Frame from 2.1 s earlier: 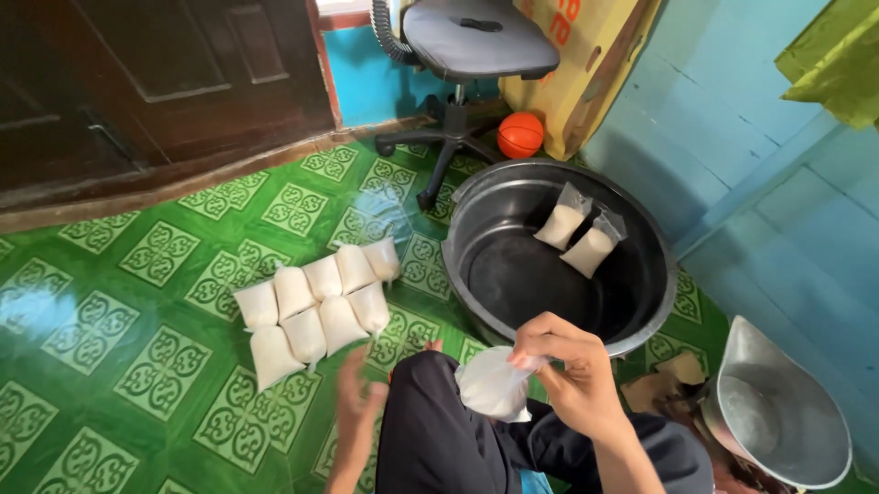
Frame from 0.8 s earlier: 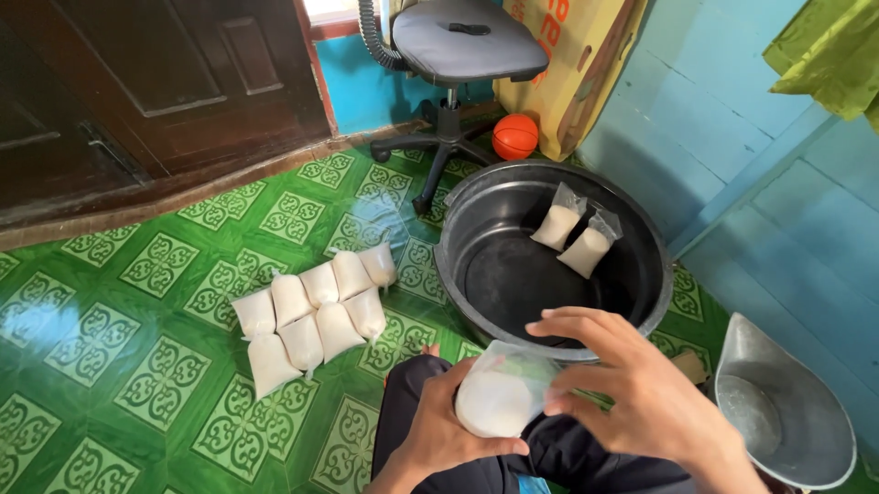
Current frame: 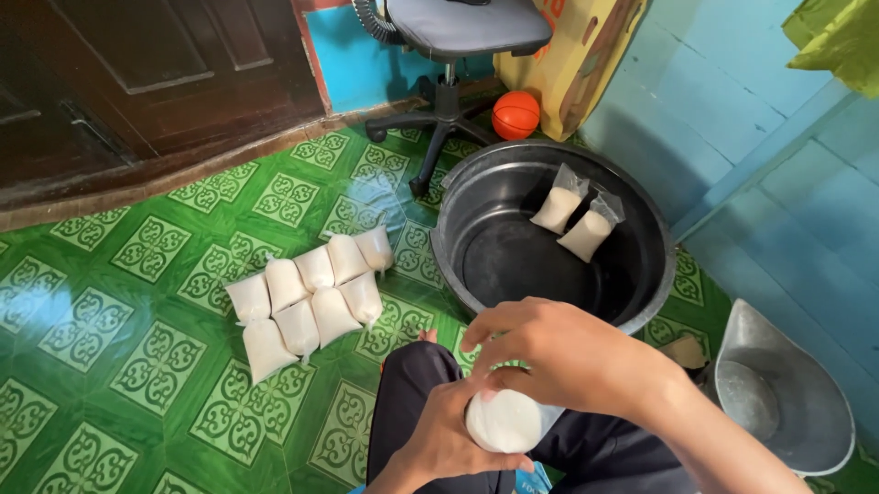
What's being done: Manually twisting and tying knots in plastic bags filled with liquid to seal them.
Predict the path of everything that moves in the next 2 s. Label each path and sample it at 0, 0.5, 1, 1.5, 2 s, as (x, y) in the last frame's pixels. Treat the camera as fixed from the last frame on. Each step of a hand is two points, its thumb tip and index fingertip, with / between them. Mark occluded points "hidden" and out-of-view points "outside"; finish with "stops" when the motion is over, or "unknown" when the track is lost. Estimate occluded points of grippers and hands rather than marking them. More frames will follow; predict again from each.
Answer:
clear plastic bag with white filling: (505, 419) (496, 399) (483, 379) (479, 370) (470, 371)
left hand: (526, 465)/(514, 385) (515, 450)/(494, 371) (511, 436)/(483, 358) (503, 425)/(481, 353) (498, 403)/(471, 352)
right hand: (496, 387)/(483, 378) (535, 401)/(523, 373) (529, 419)/(522, 312) (479, 433)/(484, 382) (472, 437)/(473, 398)

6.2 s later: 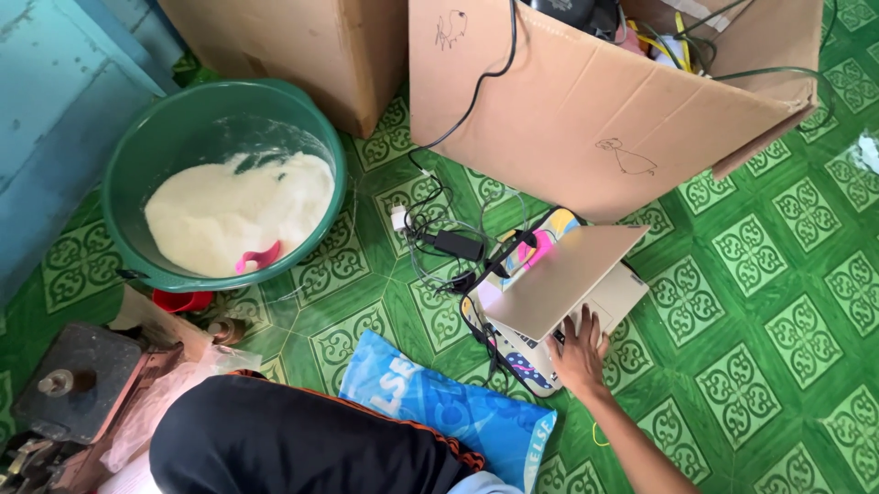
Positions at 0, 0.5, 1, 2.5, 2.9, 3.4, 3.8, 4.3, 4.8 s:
right hand: (546, 339)/(564, 321) (405, 493)/(405, 466) outside unknown

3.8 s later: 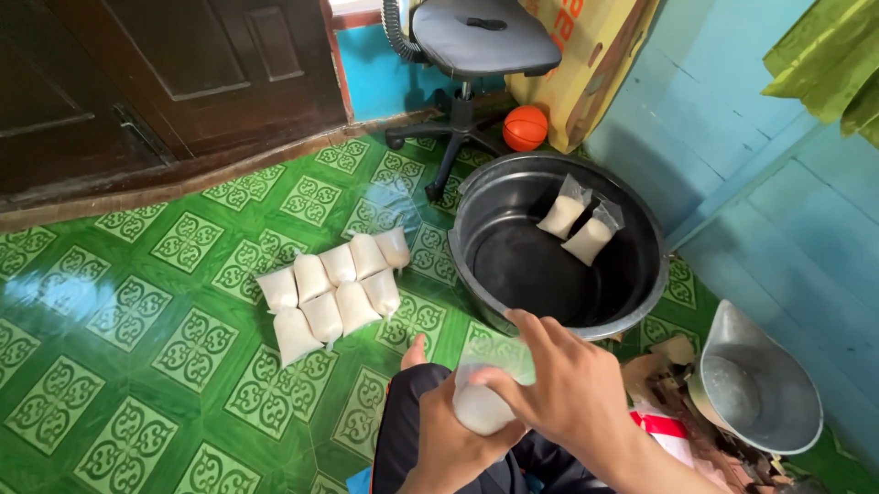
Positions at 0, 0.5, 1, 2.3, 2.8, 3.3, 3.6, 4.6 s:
clear plastic bag with white filling: (485, 395) (483, 410) (504, 428) (506, 384) (510, 408) (515, 443) (513, 439) (487, 439)
left hand: (523, 420)/(502, 381) (528, 437)/(504, 385) (539, 461)/(516, 414) (552, 417)/(514, 367) (531, 477)/(499, 382) outside/(527, 420) (516, 486)/(515, 418) (506, 484)/(498, 426)
right hand: (475, 371)/(517, 309) (474, 364)/(516, 376) (496, 385)/(547, 387) (543, 434)/(512, 398) unknown

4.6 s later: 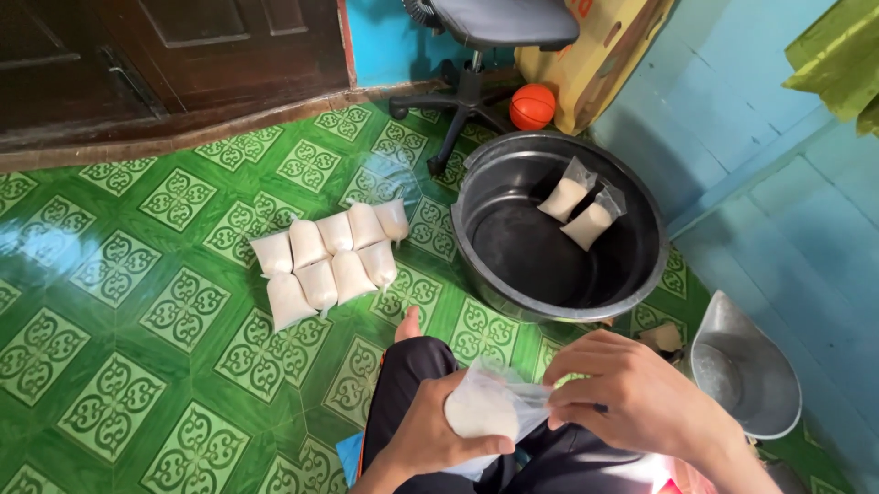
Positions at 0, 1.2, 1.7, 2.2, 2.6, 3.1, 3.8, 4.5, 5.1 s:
clear plastic bag with white filling: (492, 408) (552, 425) (555, 424) (485, 350) (442, 353) (435, 361) (434, 362) (423, 366) (424, 370)
left hand: (509, 450)/(501, 396) (574, 447)/(554, 418) (571, 444)/(551, 418) (491, 365)/(480, 337) (456, 363)/(448, 339) (447, 375)/(437, 341) (456, 389)/(437, 325) (412, 363)/(402, 350) (384, 354)/(379, 336)
right hand: (561, 417)/(560, 418) (557, 366)/(605, 392) (561, 366)/(615, 375) (580, 352)/(586, 328) (591, 413)/(627, 396) outside/(585, 466) (467, 375)/(465, 361) (459, 354)/(459, 352) (461, 353)/(461, 351)

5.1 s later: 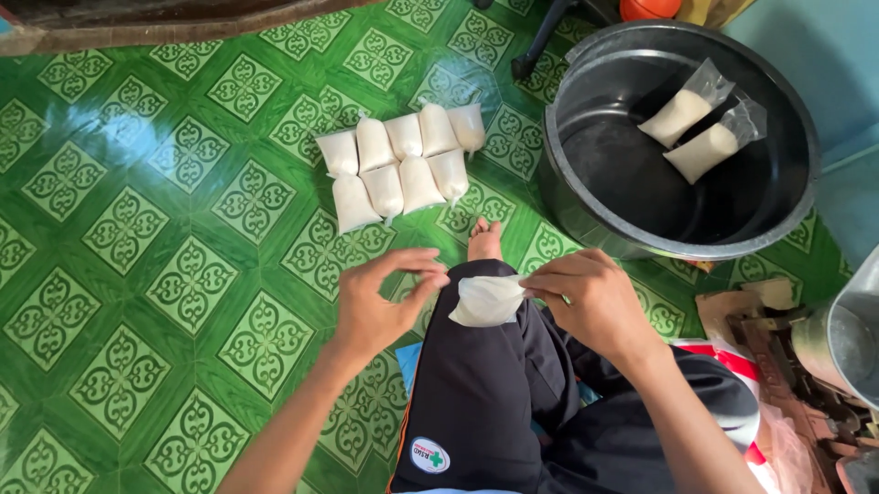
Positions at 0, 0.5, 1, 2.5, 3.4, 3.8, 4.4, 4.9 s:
clear plastic bag with white filling: (486, 301) (492, 307) (498, 300) (498, 307) (494, 318) (499, 317) (503, 321) (503, 323)
left hand: (448, 277)/(444, 257) (489, 315)/(496, 236) (472, 314)/(466, 286) (468, 302)/(465, 292) (498, 277)/(490, 260) (476, 311)/(479, 297) (486, 310)/(480, 305) (486, 310)/(482, 304)
right hand: (529, 288)/(530, 286) (527, 291)/(524, 286) (526, 287)/(525, 288) (519, 303)/(515, 294) (514, 306)/(519, 293) (507, 315)/(534, 318) (501, 318)/(531, 310) (500, 316)/(532, 312)

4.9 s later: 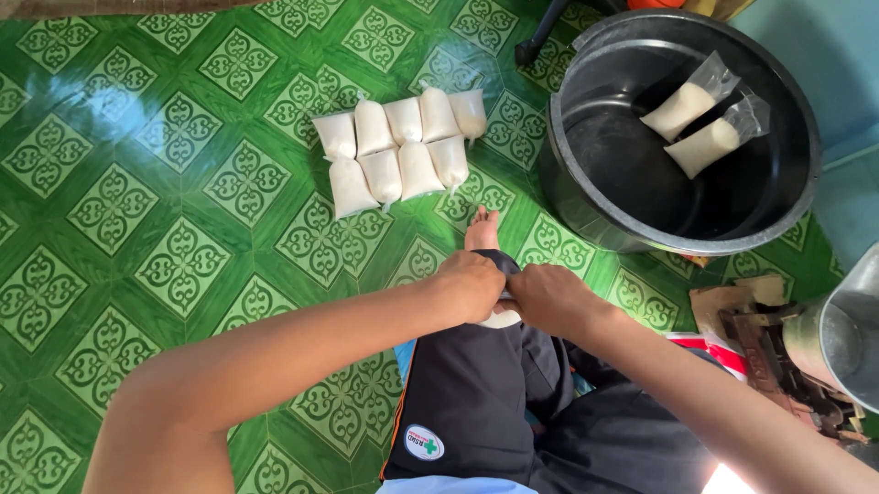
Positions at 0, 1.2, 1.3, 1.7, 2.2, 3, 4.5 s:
left hand: (485, 301)/(480, 295) (497, 298)/(483, 287) (498, 299)/(483, 288) (480, 289)/(474, 294) (487, 298)/(477, 299) (491, 310)/(480, 320) (489, 309)/(482, 334)
right hand: (498, 307)/(531, 304) (511, 282)/(527, 302) (510, 281)/(527, 302) (519, 295)/(533, 310) (528, 293)/(532, 305) (530, 304)/(534, 314) (510, 308)/(523, 334)

